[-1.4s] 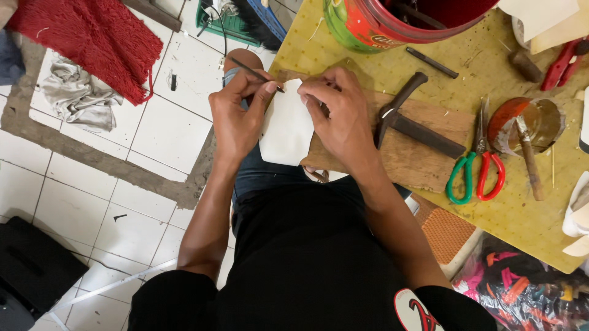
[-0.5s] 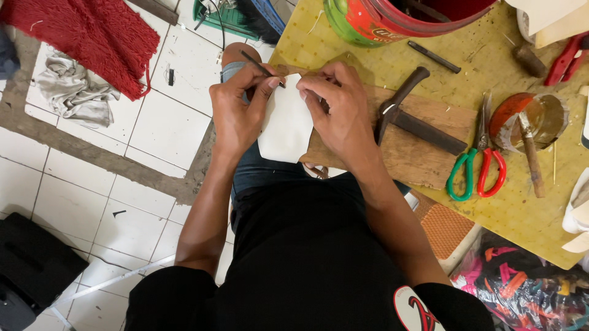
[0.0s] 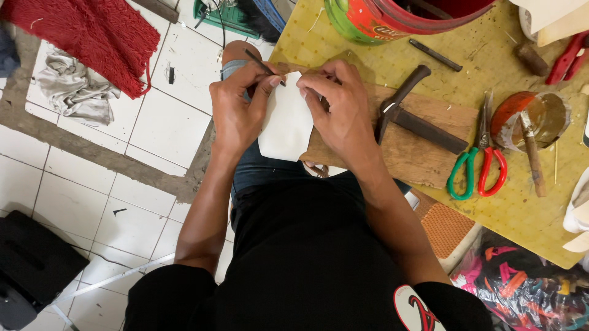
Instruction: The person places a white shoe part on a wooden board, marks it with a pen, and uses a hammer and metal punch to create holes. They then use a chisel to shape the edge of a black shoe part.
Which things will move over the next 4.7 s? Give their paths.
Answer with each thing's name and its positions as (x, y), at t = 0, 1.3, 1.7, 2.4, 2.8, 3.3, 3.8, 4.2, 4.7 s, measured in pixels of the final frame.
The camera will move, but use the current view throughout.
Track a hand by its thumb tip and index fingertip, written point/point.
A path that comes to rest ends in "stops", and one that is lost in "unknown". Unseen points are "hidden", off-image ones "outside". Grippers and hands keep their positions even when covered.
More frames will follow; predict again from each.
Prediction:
cobbler's hammer: (410, 120) (410, 120) (409, 118) (346, 99) (361, 113) (320, 82) (374, 96) (331, 91) (300, 65)
thin metal punch: (264, 67) (280, 79) (281, 80) hidden hidden hidden hidden hidden hidden
left hand: (276, 74)/(276, 86) (282, 82)/(279, 90) (281, 81)/(277, 94) (269, 87)/(276, 97) (280, 84)/(282, 92) (273, 88)/(284, 89) (274, 83)/(285, 83) (281, 82)/(286, 84) (292, 96)/(282, 66)
right hand: (306, 88)/(299, 86) (310, 105)/(308, 84) (421, 137)/(428, 116) (363, 135)/(353, 113) (370, 158)/(359, 123) (348, 123)/(347, 106) (387, 144)/(383, 94) (363, 125)/(351, 131) (293, 90)/(307, 101)

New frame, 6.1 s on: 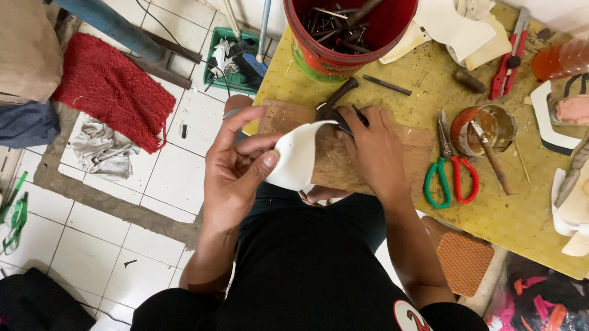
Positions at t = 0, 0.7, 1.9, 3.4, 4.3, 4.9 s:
white shoe part: (295, 154) (345, 162) (364, 155) (441, 10) (446, 16) (446, 16)
thin metal punch: (360, 115) (381, 96) stops
curved black shoe part with white backing: (544, 122) (544, 122) (544, 122) hidden (548, 116) (490, 171)
left hand: (277, 156)/(259, 110) (348, 180)/(330, 129) (345, 179)/(330, 128) (461, 37)/outside (368, 187)/(378, 184) (357, 174)/(368, 165)
right hand: (339, 133)/(341, 111) (388, 138)/(412, 111) (357, 181)/(434, 127) (563, 13)/(574, 37) (546, 140)/(569, 122) (527, 161)/(517, 174)

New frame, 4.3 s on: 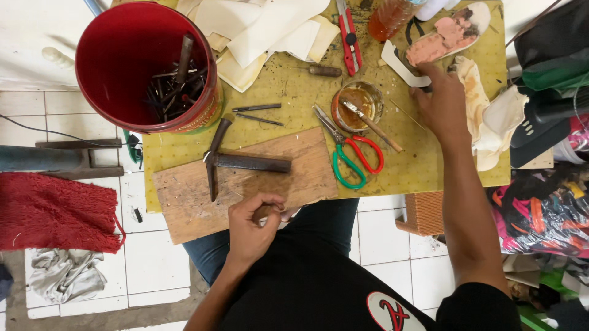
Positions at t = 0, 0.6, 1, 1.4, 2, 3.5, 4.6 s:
cobbler's hammer: (235, 162) (235, 162) (235, 162) (237, 151) (281, 119) (242, 214) (202, 172)
thick metal punch: (257, 108) (257, 108) (257, 108) (257, 108) (257, 108) (195, 234) (162, 219)
curved black shoe part with white backing: (401, 70) (347, 155) (187, 199) (151, 195) (159, 181) (151, 188) (153, 195)
left hand: (276, 210)/(283, 203) (251, 209)/(263, 193) (200, 220)/(181, 204) (189, 217)/(174, 209) (195, 210)/(171, 197) (171, 249)/(175, 249) (142, 221)/(144, 217)
right hand: (411, 90)/(418, 68) (373, 132)/(373, 146) (235, 167)/(216, 147) (239, 163)/(237, 147) (275, 113)/(269, 96) (194, 219)/(216, 222) (200, 187)/(195, 173)

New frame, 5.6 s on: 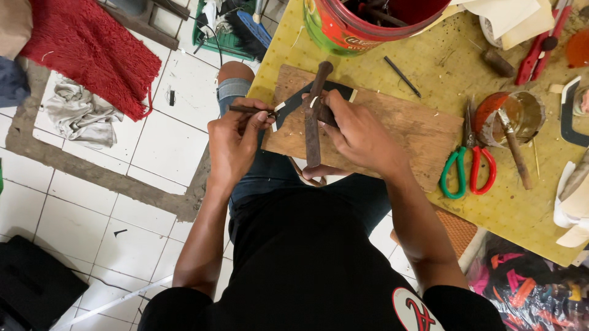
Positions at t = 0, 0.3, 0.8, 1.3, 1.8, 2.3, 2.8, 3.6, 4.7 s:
cobbler's hammer: (318, 109) (319, 107) (320, 106) (316, 115) (320, 100) (328, 96) (328, 97) (326, 97) (334, 96)
thick metal punch: (251, 110) (252, 110) (257, 112) (283, 119) (264, 98) (262, 96) (264, 99) (265, 120) (262, 147)
curved black shoe part with white backing: (301, 96) (300, 96) (301, 95) (298, 98) (294, 99) (298, 99) (298, 99) (304, 94) (307, 74)
left hand: (260, 111)/(265, 107) (262, 111)/(265, 109) (265, 109)/(267, 109) (281, 119)/(282, 118) (267, 107)/(266, 113) (266, 106)/(269, 112) (269, 107)/(269, 118) (276, 116)/(275, 115) (274, 120)/(273, 115)
right hand: (322, 124)/(328, 115) (324, 124)/(329, 113) (324, 126)/(330, 114) (284, 128)/(302, 107) (307, 110)/(313, 108) (318, 107)/(316, 104) (315, 107)/(314, 103) (323, 110)/(321, 107) (326, 109)/(318, 98)

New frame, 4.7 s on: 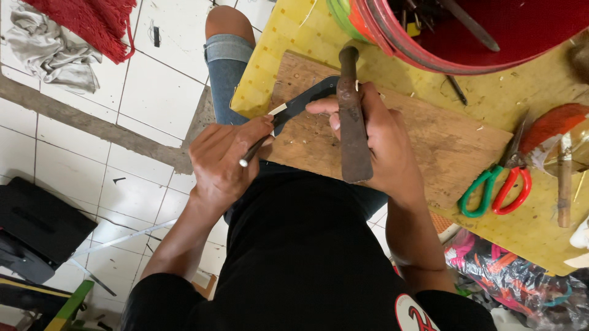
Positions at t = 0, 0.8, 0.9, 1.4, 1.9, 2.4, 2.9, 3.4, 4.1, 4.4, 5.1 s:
cobbler's hammer: (352, 109) (349, 111) (349, 111) (369, 180) (317, 231) (385, 230) (358, 205) (384, 242) (417, 247) (371, 208) (363, 151)
thick metal punch: (255, 149) (261, 146) (261, 145) (271, 137) (277, 128) (282, 129) hidden hidden hidden hidden (282, 162)
curved black shoe part with white backing: (316, 91) (315, 93) (315, 93) (324, 89) (323, 92) (326, 97) (333, 93) (326, 91) (325, 99) (323, 99) (294, 115)
left hand: (269, 130)/(268, 126) (269, 128)/(269, 127) (268, 125)/(270, 126) (262, 123)/(272, 130) (277, 129)/(277, 118) (260, 134)/(268, 138) (266, 130)/(275, 119) (264, 126)/(270, 126) (266, 130)/(273, 125) (268, 130)/(270, 132) (277, 134)/(264, 114)
right hand: (338, 127)/(329, 109) (334, 124)/(328, 111) (335, 124)/(323, 109) (343, 176)/(344, 187) (323, 232)/(293, 217) (338, 238)/(345, 184) (328, 236)/(328, 192) (331, 232)/(326, 190) (388, 251)/(377, 241) (330, 234)/(332, 190) (292, 160)/(295, 159)

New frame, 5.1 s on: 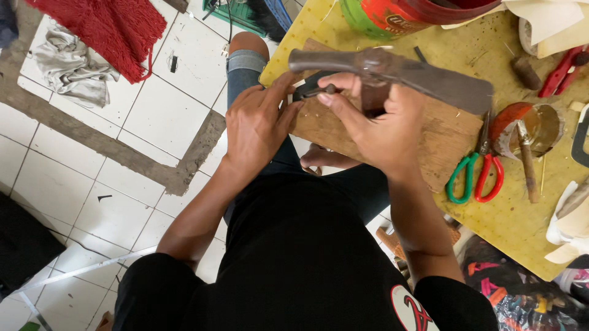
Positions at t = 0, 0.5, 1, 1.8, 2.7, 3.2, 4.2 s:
cobbler's hammer: (379, 78) (424, 90) (417, 77) (377, 43) (366, 42) (360, 45) (448, 39)
thick metal punch: (315, 92) (361, 99) (353, 84) (329, 54) (324, 54) (320, 55) (312, 57)
curved black shoe part with white backing: (318, 78) (331, 67) (345, 65) (320, 65) (319, 71) (317, 71) (348, 82)
left hand: (301, 97)/(295, 73) (294, 93)/(292, 66) (312, 74)/(302, 41) (294, 70)/(298, 52) (295, 69)/(298, 57) (293, 70)/(298, 59) (311, 61)/(318, 57)
right hand: (323, 92)/(326, 87) (366, 92)/(389, 108) (362, 80)/(366, 76) (334, 53)/(336, 44) (329, 49)/(327, 46) (319, 53)/(321, 49) (401, 59)/(400, 67)

